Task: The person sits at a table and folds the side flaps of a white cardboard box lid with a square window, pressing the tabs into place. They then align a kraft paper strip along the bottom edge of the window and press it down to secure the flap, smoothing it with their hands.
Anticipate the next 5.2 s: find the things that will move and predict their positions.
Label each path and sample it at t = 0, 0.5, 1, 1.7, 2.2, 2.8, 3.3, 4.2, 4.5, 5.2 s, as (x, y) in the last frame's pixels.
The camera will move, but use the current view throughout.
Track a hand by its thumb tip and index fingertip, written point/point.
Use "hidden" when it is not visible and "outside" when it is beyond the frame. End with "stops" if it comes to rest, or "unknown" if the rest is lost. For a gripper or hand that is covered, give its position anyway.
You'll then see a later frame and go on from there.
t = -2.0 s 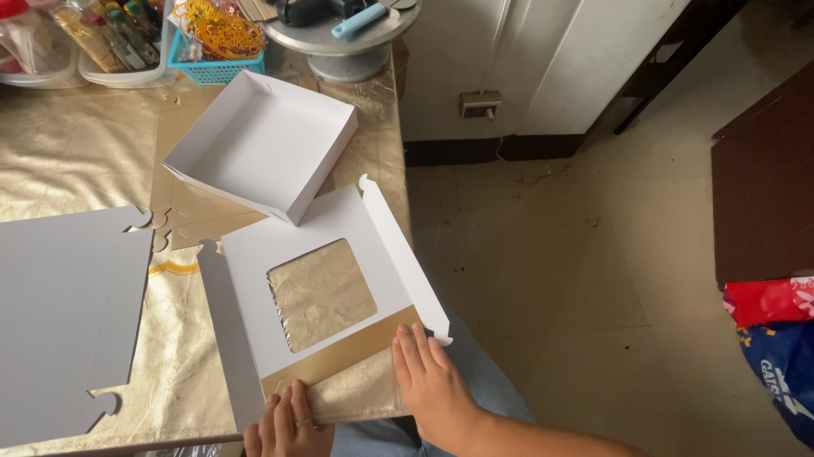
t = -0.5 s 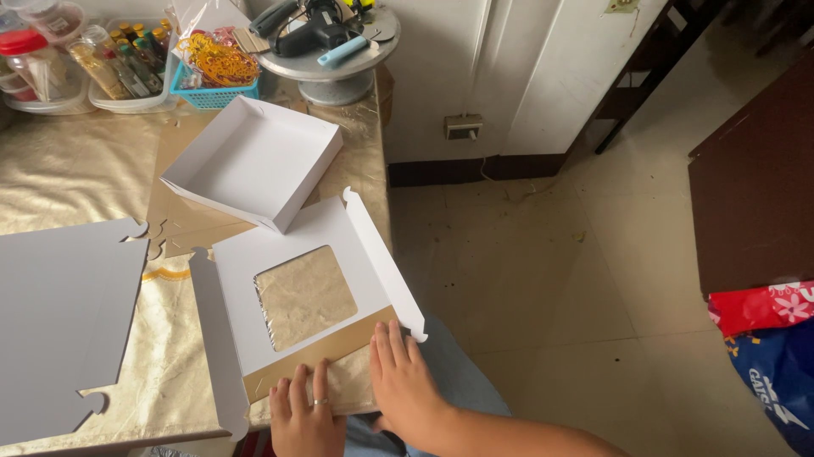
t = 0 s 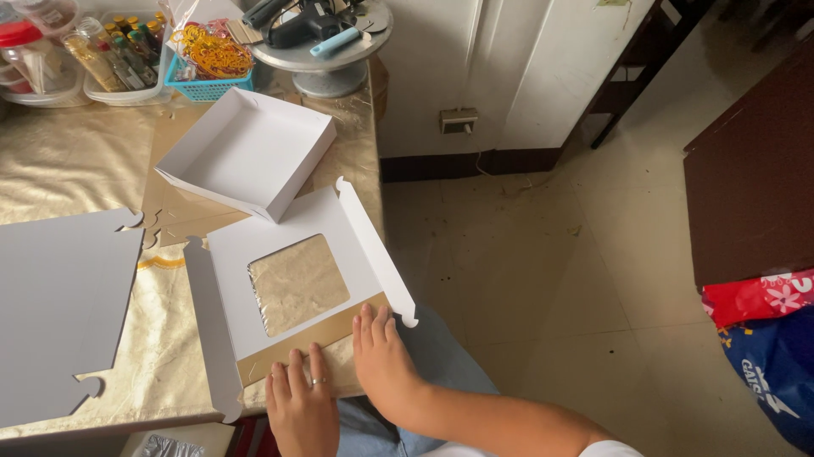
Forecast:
white cardboard box lid with square window: (298, 286) (297, 284) (298, 287) (305, 286) (295, 286) (323, 357) (327, 361) (340, 353) (338, 354) (330, 357)
left hand: (322, 387)/(312, 345) (315, 382)/(312, 345) (313, 380)/(314, 342) (338, 391)/(335, 342) (336, 400)/(329, 337) outside/(337, 449) (342, 345)/(318, 295) (342, 344)/(323, 294) (342, 343)/(322, 293) (331, 366)/(316, 327)
right hand: (375, 361)/(361, 315) (377, 358)/(358, 317) (379, 370)/(359, 322) (378, 363)/(354, 328) (376, 337)/(353, 293) (411, 437)/(403, 418) (360, 304)/(344, 267) (321, 284)/(316, 257) (316, 288)/(311, 270) (335, 320)/(313, 287)

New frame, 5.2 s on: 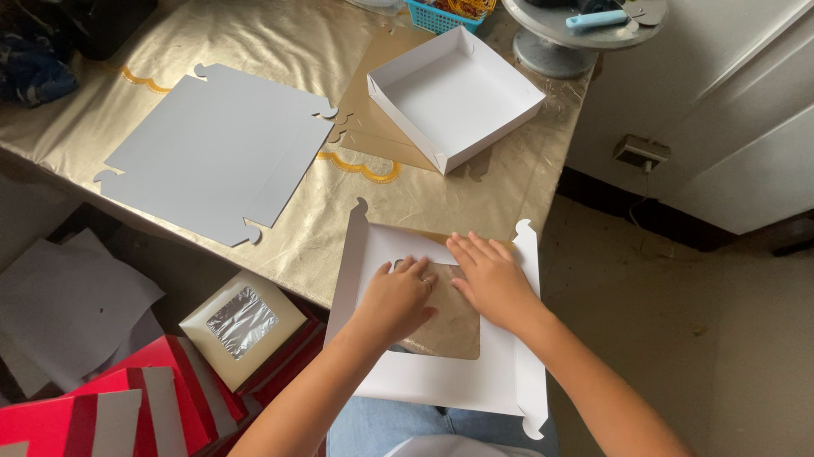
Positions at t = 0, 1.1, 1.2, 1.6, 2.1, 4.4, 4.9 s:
white cardboard box lid with square window: (436, 308) (434, 308) (434, 309) (432, 312) (427, 311) (450, 251) (450, 251)
left hand: (433, 317)/(435, 277) (424, 277)/(424, 228) (424, 277)/(424, 228) (423, 278)/(422, 230) (420, 277)/(419, 228) (461, 404)/(457, 377) (496, 360)/(483, 305)
right hand: (456, 280)/(453, 241) (449, 284)/(448, 243) (449, 285)/(448, 244) (448, 285)/(447, 244) (445, 285)/(443, 244) (432, 356)/(417, 365) (500, 358)/(499, 347)

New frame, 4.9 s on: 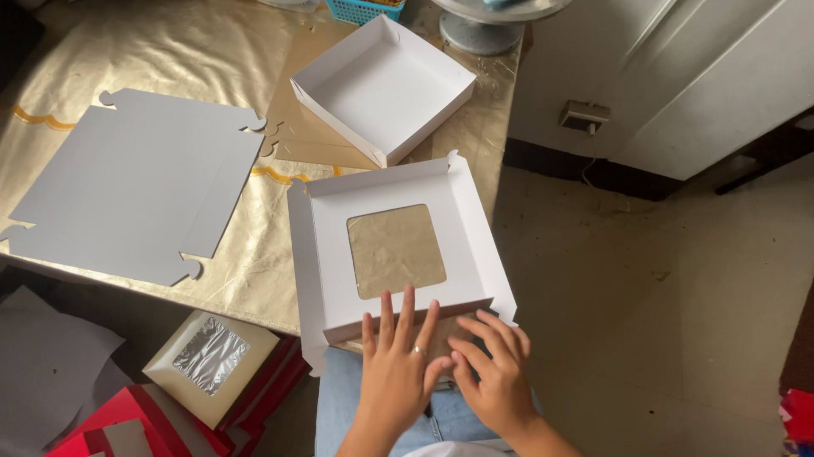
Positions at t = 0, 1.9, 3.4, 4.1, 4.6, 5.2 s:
white cardboard box lid with square window: (396, 253) (388, 250) (383, 246) (388, 249) (365, 252) (377, 239)
right hand: (458, 354)/(456, 343) (429, 340)/(436, 309) (437, 342)/(453, 240) (435, 264)/(442, 225) (423, 259)/(421, 227) (418, 267)/(426, 228)

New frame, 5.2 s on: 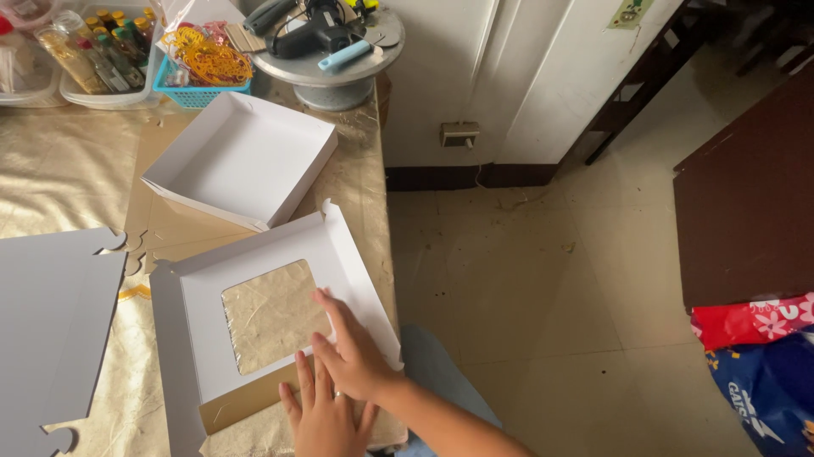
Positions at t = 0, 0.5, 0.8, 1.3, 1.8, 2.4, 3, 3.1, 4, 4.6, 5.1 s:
white cardboard box lid with square window: (276, 317) (275, 316) (272, 320) (280, 329) (282, 328) (279, 335) (279, 332) (280, 332) (280, 332) (277, 342) (277, 335)
left hand: (377, 398)/(338, 345) (377, 398)/(336, 344) (378, 398)/(338, 347) (380, 400)/(343, 358) (379, 402)/(347, 354) (349, 366)/(340, 356) (363, 384)/(342, 359) (365, 388)/(343, 360) (374, 392)/(345, 360) (346, 366)/(345, 355) (352, 374)/(337, 357)
right hand: (321, 335)/(323, 291) (330, 327)/(325, 294) (331, 330)/(323, 298) (335, 344)/(327, 310) (335, 349)/(327, 316) (332, 358)/(325, 326) (327, 356)/(319, 328) (327, 356)/(319, 328) (338, 348)/(330, 290) (333, 352)/(338, 306) (333, 348)/(337, 302)

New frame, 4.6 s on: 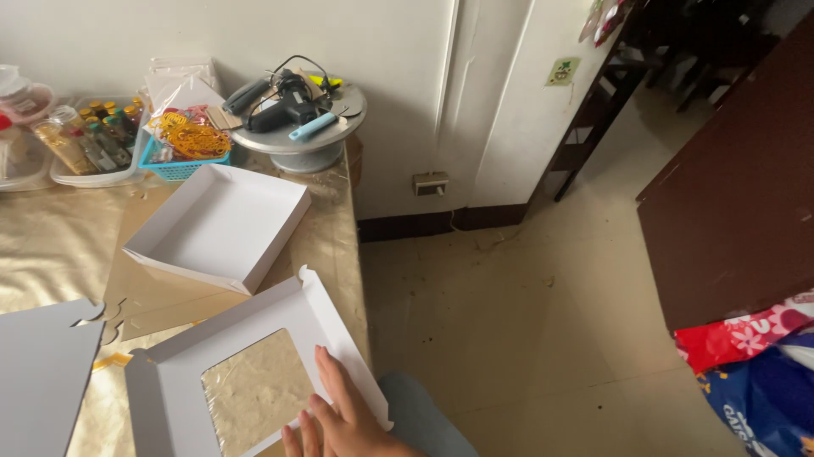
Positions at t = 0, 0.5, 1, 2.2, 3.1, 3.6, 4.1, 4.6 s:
white cardboard box lid with square window: (259, 395) (260, 388) (260, 384) (262, 382) (263, 376) stops
left hand: (331, 416)/(330, 404) (338, 424)/(322, 407) (359, 446)/(325, 407) (367, 451)/(330, 398) (367, 451)/(329, 397) outside (288, 380)/(299, 408) (137, 432)/outside
right hand: (314, 401)/(319, 353) (315, 396)/(318, 350) (314, 393)/(317, 348) (319, 381)/(312, 337) (323, 387)/(316, 351) (337, 377)/(329, 345) (362, 370)/(355, 297) (298, 396)/(322, 326)

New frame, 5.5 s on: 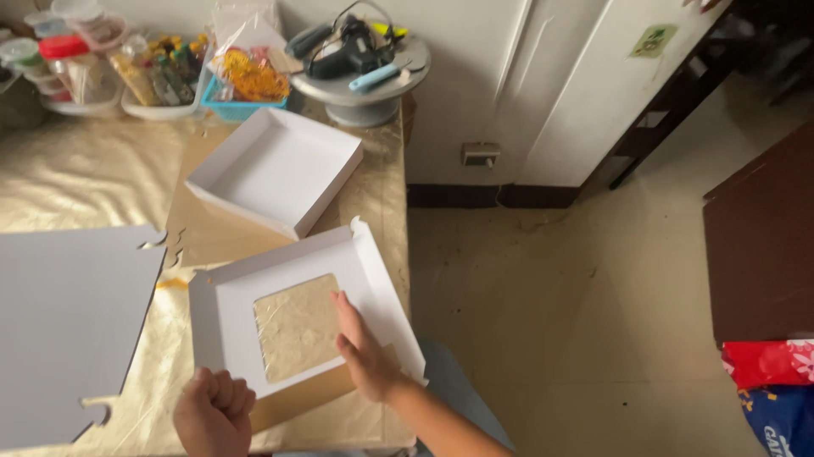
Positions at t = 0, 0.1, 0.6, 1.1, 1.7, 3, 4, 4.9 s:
left hand: (203, 371)/(206, 406) (181, 377)/(192, 412) (227, 369)/(233, 399) (214, 379)/(231, 402) (237, 370)/(245, 400) (319, 343)/(328, 367) (314, 337)/(324, 370) (313, 366)/(325, 393)
right hand: (344, 338)/(344, 293) (347, 336)/(349, 293) (322, 347)/(311, 304) (276, 361)/(293, 397) (344, 325)/(338, 367) (375, 325)/(377, 359) (388, 332)/(389, 366) (387, 321)/(391, 353)

